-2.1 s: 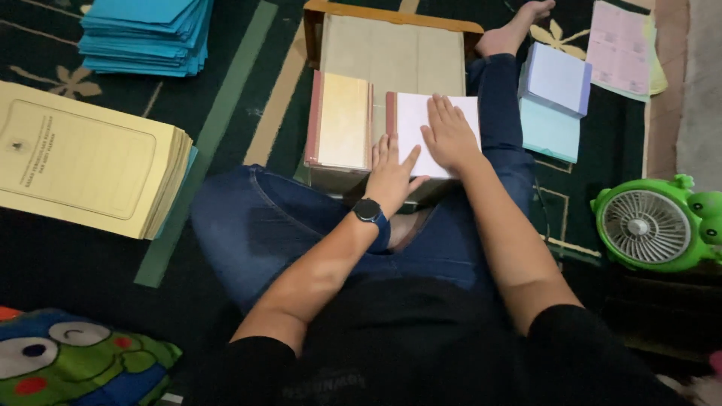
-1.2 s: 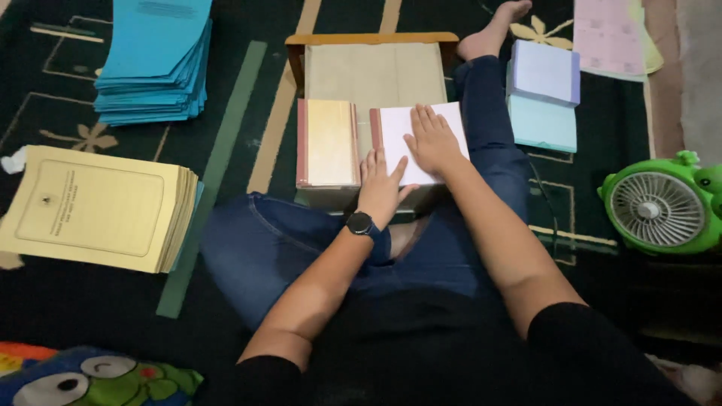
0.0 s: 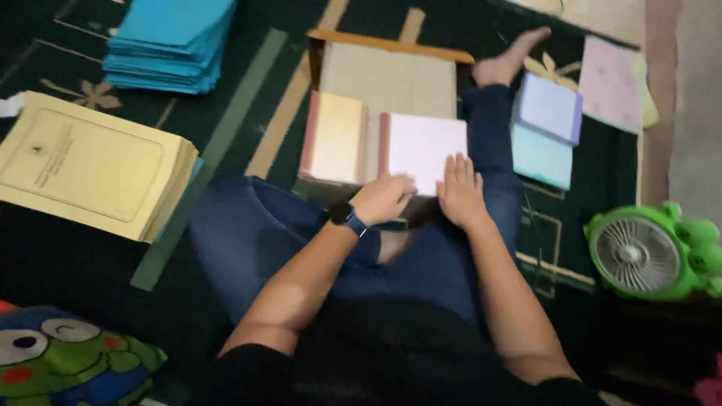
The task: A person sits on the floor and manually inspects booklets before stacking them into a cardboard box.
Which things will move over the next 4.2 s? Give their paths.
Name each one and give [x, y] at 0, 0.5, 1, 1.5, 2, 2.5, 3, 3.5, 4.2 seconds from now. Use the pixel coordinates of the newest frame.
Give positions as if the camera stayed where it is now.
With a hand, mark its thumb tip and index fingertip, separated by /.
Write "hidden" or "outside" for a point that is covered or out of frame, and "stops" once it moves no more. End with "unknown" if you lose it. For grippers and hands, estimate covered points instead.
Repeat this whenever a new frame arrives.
yellow booklet with red spine and pink pages: [336, 138] [329, 131] [336, 124] [451, 135] [433, 149] [425, 151] stops
left hand: [414, 195]/[415, 185] [317, 150]/[295, 135] [318, 143]/[310, 127] [395, 168]/[389, 155] [414, 189]/[406, 164] [418, 192]/[400, 164] stops
right hand: [441, 183]/[451, 160] [334, 177]/[343, 148] [339, 163]/[345, 144] [460, 171]/[466, 168] [457, 177]/[469, 169] [455, 177]/[464, 169] [454, 178]/[463, 169] [454, 178]/[462, 171] [434, 183]/[427, 168]

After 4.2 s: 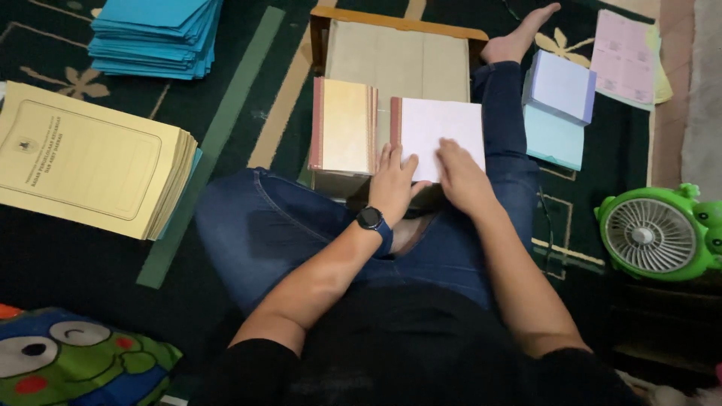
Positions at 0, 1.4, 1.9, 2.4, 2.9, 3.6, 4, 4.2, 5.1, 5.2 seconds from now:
yellow booklet with red spine and pink pages: [344, 125] [344, 125] [344, 125] [343, 123] [410, 124] [438, 143] [441, 144] [441, 143] [433, 145] [433, 145]
left hand: [430, 183]/[415, 156] [425, 187]/[418, 156] [369, 142]/[367, 126] [325, 137]/[313, 123] [381, 150]/[379, 149] [428, 191]/[422, 159] stops
right hand: [447, 170]/[440, 155] [425, 146]/[438, 123] [435, 159]/[447, 135] [351, 170]/[353, 144] [402, 167]/[405, 149] [465, 164]/[474, 152] [469, 164]/[477, 154] [468, 163]/[478, 153] [435, 157]/[435, 133] [435, 162]/[435, 136]

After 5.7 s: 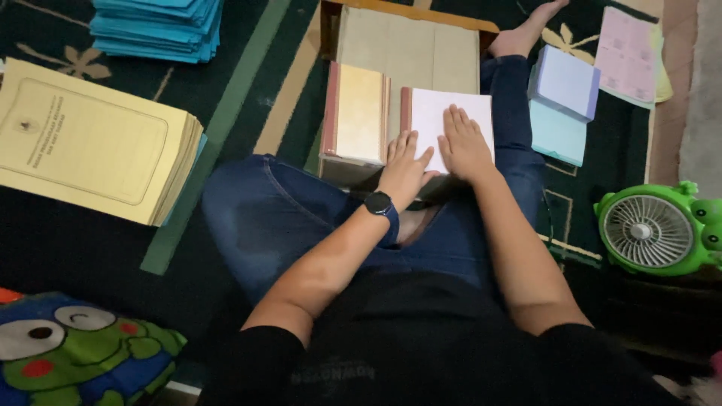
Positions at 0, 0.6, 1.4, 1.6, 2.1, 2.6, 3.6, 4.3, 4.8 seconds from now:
yellow booklet with red spine and pink pages: [357, 113] [357, 113] [357, 113] [357, 113] [357, 113] [357, 113] [452, 111] [450, 133] [451, 133]
left hand: [440, 172]/[432, 148] [441, 172]/[432, 150] [433, 168]/[430, 149] [436, 174]/[432, 147] [425, 183]/[436, 145] [384, 123]/[376, 105] [403, 134]/[403, 129] [441, 178]/[443, 156] [435, 171]/[438, 153]
right hand: [441, 135]/[447, 112] [466, 143]/[480, 123] [450, 114]/[463, 93] [460, 130]/[475, 109] [446, 126]/[459, 104] [449, 138]/[467, 119] [420, 140]/[443, 132] [483, 145]/[491, 139] [483, 146]/[490, 139]

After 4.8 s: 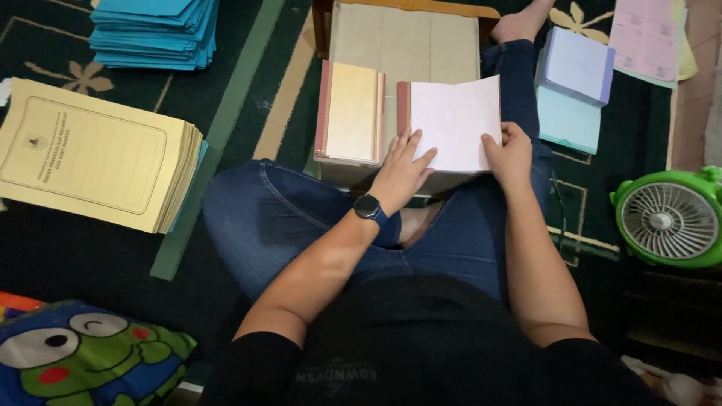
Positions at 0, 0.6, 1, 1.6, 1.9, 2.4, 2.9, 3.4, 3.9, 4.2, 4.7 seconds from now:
left hand: [434, 167]/[435, 148] [434, 168]/[433, 147] [433, 168]/[433, 147] [431, 170]/[430, 146] [433, 170]/[433, 149] [434, 169]/[433, 147] [443, 156]/[429, 149] [448, 128]/[447, 105] [344, 131]/[312, 114] [338, 128]/[322, 117] [329, 122]/[323, 116]
right hand: [486, 137]/[494, 129] [490, 142]/[505, 124] [440, 130]/[445, 103] [443, 112]/[456, 84] [451, 115]/[482, 95] [438, 122]/[442, 95] [464, 125]/[479, 104] [468, 122]/[479, 102] [446, 127]/[465, 107] [358, 154]/[358, 135] [356, 161]/[356, 137]

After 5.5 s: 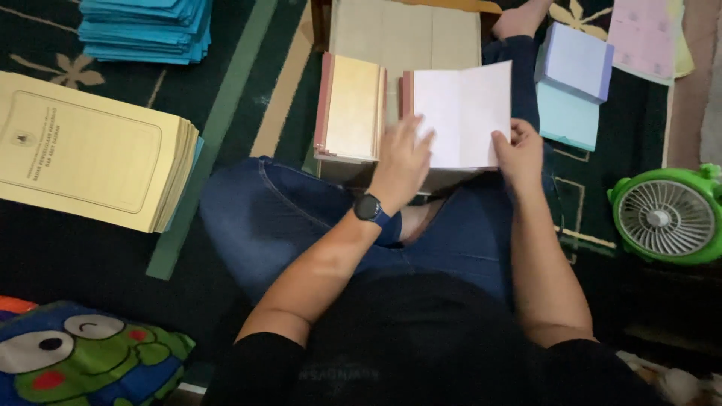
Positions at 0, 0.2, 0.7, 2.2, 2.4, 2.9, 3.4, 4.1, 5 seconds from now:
left hand: [427, 148]/[433, 124] [441, 163]/[439, 136] [443, 164]/[434, 135] [440, 167]/[431, 137] [441, 166]/[429, 137] [450, 129]/[445, 111] [461, 155]/[461, 128] [442, 167]/[445, 149] [329, 118]/[320, 122]
right hand: [497, 134]/[502, 124] [492, 136]/[497, 125] [492, 136]/[496, 126] [435, 104]/[448, 79] [441, 123]/[450, 96] [471, 134]/[485, 108] [471, 135]/[486, 110] [470, 135]/[483, 111] [361, 155]/[364, 136]

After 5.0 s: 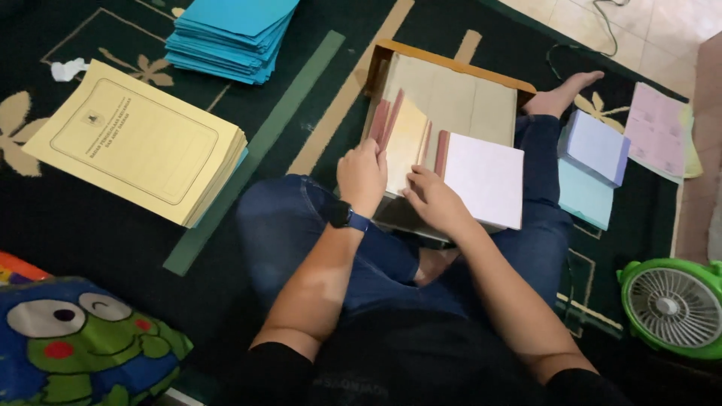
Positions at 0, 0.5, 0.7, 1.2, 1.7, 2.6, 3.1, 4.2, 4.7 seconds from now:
yellow booklet with red spine and pink pages: [404, 140] [475, 159] [500, 153] [490, 176] [488, 177] [482, 179] stops
left hand: [384, 156]/[376, 158] [452, 184]/[448, 180] [446, 175]/[437, 160] [469, 223]/[477, 193] [467, 215]/[467, 188] [469, 213]/[459, 183] [467, 214]/[461, 190] stops
right hand: [406, 193]/[409, 178] [466, 198]/[470, 172] [521, 194]/[527, 183] [516, 201]/[524, 192] [522, 202]/[538, 183] [517, 208]/[530, 193] [515, 210]/[520, 194] [466, 174]/[476, 153] [470, 166]/[481, 146]

